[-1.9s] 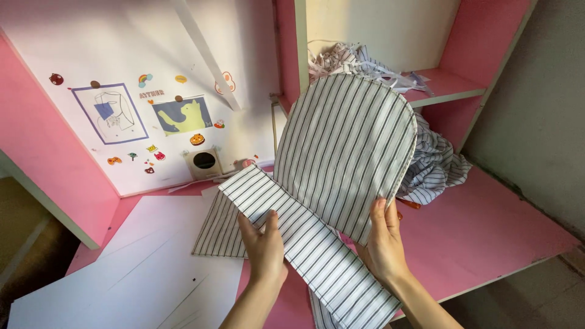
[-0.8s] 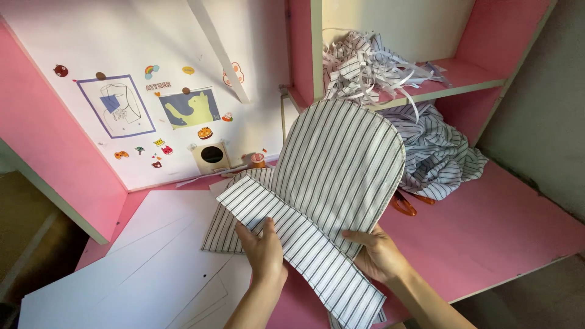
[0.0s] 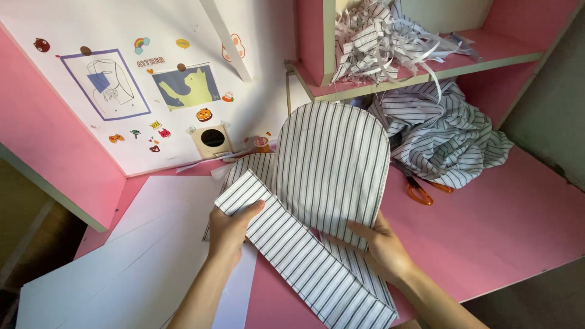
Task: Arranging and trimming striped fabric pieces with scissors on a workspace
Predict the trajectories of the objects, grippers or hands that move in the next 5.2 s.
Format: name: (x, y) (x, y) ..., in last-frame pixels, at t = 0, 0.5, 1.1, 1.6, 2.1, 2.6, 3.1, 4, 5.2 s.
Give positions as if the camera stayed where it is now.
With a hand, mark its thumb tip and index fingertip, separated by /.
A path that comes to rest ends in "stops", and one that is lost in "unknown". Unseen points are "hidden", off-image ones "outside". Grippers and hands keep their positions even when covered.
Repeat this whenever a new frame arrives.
long striped fabric strip: (300, 256) (295, 259) (299, 260) (301, 268) (294, 275) (301, 276) (291, 278) stops
arch-shaped striped fabric panel: (332, 169) (331, 156) stops
left hand: (263, 203)/(254, 197) (273, 209)/(272, 200) (279, 214)/(275, 229) (278, 218)/(286, 204) (283, 224)/(290, 214) (280, 227)/(289, 218) (288, 239)/(293, 217) (281, 226)/(283, 218) (268, 218)/(264, 214)
right hand: (351, 225)/(356, 194) (309, 212)/(313, 192) (292, 209)/(287, 209) (301, 202)/(296, 208) (302, 218)/(295, 214) (293, 221)/(290, 214) (295, 222)/(292, 215) (293, 216)/(291, 208) (326, 188)/(323, 190)

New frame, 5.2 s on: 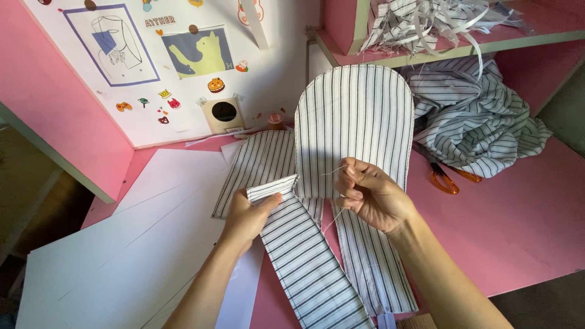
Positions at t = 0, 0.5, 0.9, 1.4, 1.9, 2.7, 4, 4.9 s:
long striped fabric strip: (306, 259) (334, 256) (330, 254) (298, 229) (270, 242) (266, 235) (187, 260) (246, 245)
orange-handled scissors: (441, 171) (441, 171) (441, 171) (441, 171) (441, 171) (442, 174) (477, 150) (315, 238)
long white thread: (335, 215) (418, 252) (439, 260) (465, 258) hidden hidden (532, 258) (532, 258)
left hand: (282, 199)/(278, 194) (275, 193)/(277, 187) (267, 189)/(269, 179) (238, 181)/(238, 180) (224, 182)/(224, 184) (223, 169)/(215, 159) (187, 184)/(182, 173) (218, 170)/(209, 160)
right hand: (349, 169)/(346, 170) (437, 221)/(431, 219) (459, 231)/(452, 227) (502, 234)/(493, 228) (577, 189)/(579, 203) (455, 187)/(458, 173) (468, 144)/(473, 160) (279, 265)/(291, 243)

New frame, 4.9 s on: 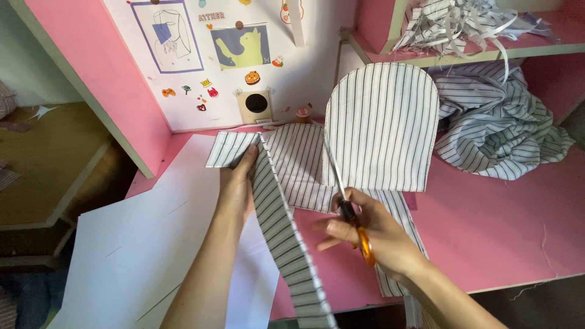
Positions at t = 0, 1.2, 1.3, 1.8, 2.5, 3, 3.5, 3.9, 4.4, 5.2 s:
long striped fabric strip: (277, 219) (284, 154) (278, 155) (256, 216) (268, 148) (279, 146) (284, 146) (336, 180) (346, 188) (317, 178)
orange-handled scissors: (347, 208) (395, 196) (397, 199) (387, 238) (427, 201) (371, 193) (424, 187) (478, 175) (427, 173) (444, 182)
left hand: (258, 148)/(248, 140) (328, 189)/(319, 151) (321, 190)/(317, 163) (287, 194)/(292, 200) (316, 178)/(308, 159) (320, 173)/(310, 153) (319, 176)/(312, 156) (353, 216)/(353, 188) (362, 227)/(364, 204) (349, 221)/(350, 213)
right hand: (316, 225)/(325, 212) (360, 216)/(382, 207) (359, 221)/(381, 211) (346, 238)/(372, 239) (381, 216)/(393, 186) (367, 204)/(372, 188) (396, 187)/(411, 180) (433, 178)/(455, 167) (396, 178)/(414, 177) (407, 187)/(413, 168)

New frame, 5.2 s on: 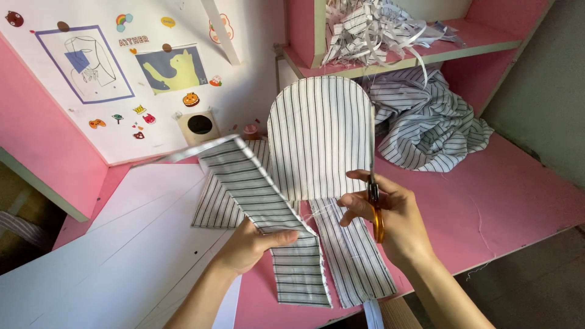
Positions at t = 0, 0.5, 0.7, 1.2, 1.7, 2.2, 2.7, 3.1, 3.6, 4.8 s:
long striped fabric strip: (261, 199) (268, 188) (264, 184) (273, 190) (274, 189) (272, 189) (279, 190) (279, 193) (275, 189) (258, 198)
orange-handled scissors: (373, 190) (341, 249) (333, 248) (361, 210) (367, 200) (368, 206) (358, 206) (365, 208) (368, 199) (391, 197)
left hand: (297, 239)/(298, 229) (289, 230)/(280, 201) (293, 229)/(281, 193) (300, 236)/(304, 210) (302, 238)/(305, 213) (298, 231)/(296, 204) (307, 230)/(309, 210) (305, 222)/(307, 204) (301, 219)/(298, 197) (256, 226)/(261, 215)
right hand: (344, 199)/(349, 178) (319, 272)/(328, 241) (311, 273)/(324, 260) (328, 228)/(333, 204) (324, 213)/(353, 210) (337, 208)/(351, 206) (314, 212)/(338, 201) (319, 204)/(347, 202) (322, 205)/(356, 201) (350, 197)/(371, 189)

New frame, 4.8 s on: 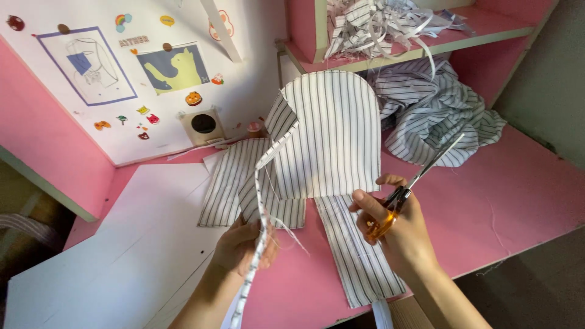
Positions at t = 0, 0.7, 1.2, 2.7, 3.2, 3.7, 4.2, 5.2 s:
long striped fabric strip: (262, 196) (198, 241) (289, 224) (505, 216) (534, 192) (477, 176) (474, 170) (394, 178)
orange-handled scissors: (400, 194) (357, 205) (393, 222) (571, 269) outside outside outside (520, 195)
left hand: (261, 225)/(267, 214) (216, 274)/(229, 267) (297, 206)/(293, 202) (524, 215)/(511, 214) (555, 192)/(512, 189) (486, 195)/(478, 179) (479, 191)/(469, 180) (401, 131)/(367, 136)
right hand: (357, 195)/(380, 186) (326, 228)/(355, 219) (365, 235)/(372, 216) (523, 278)/(517, 270) (551, 248)/(536, 251) (559, 211)/(559, 201) (563, 201)/outside (516, 219)/(502, 181)

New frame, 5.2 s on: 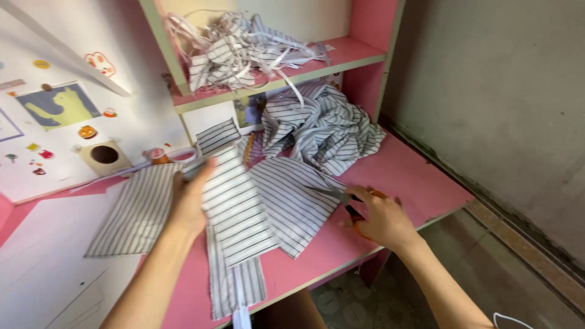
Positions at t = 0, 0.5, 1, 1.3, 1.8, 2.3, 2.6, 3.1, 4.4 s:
long striped fabric strip: (233, 196) (162, 242) (156, 205) (191, 201) (208, 211) (221, 201) (219, 210) (215, 204) (209, 212)
orange-handled scissors: (347, 201) (375, 172) (362, 168) (351, 166) stops
left hand: (225, 156)/(212, 161) (170, 233)/(166, 232) (155, 194)/(151, 193) (193, 201)/(194, 196) (207, 212)/(213, 203) (212, 218)/(224, 207) (198, 224)/(211, 215) (191, 223)/(206, 207) (197, 223)/(211, 206)
right hand: (356, 221)/(347, 189) (375, 184)/(383, 165) (348, 170)/(351, 156) (207, 172)/(219, 165) (281, 138)/(293, 163) (280, 117)/(291, 139) (319, 96)/(320, 114) (322, 138)/(321, 135) (277, 153)/(277, 150)

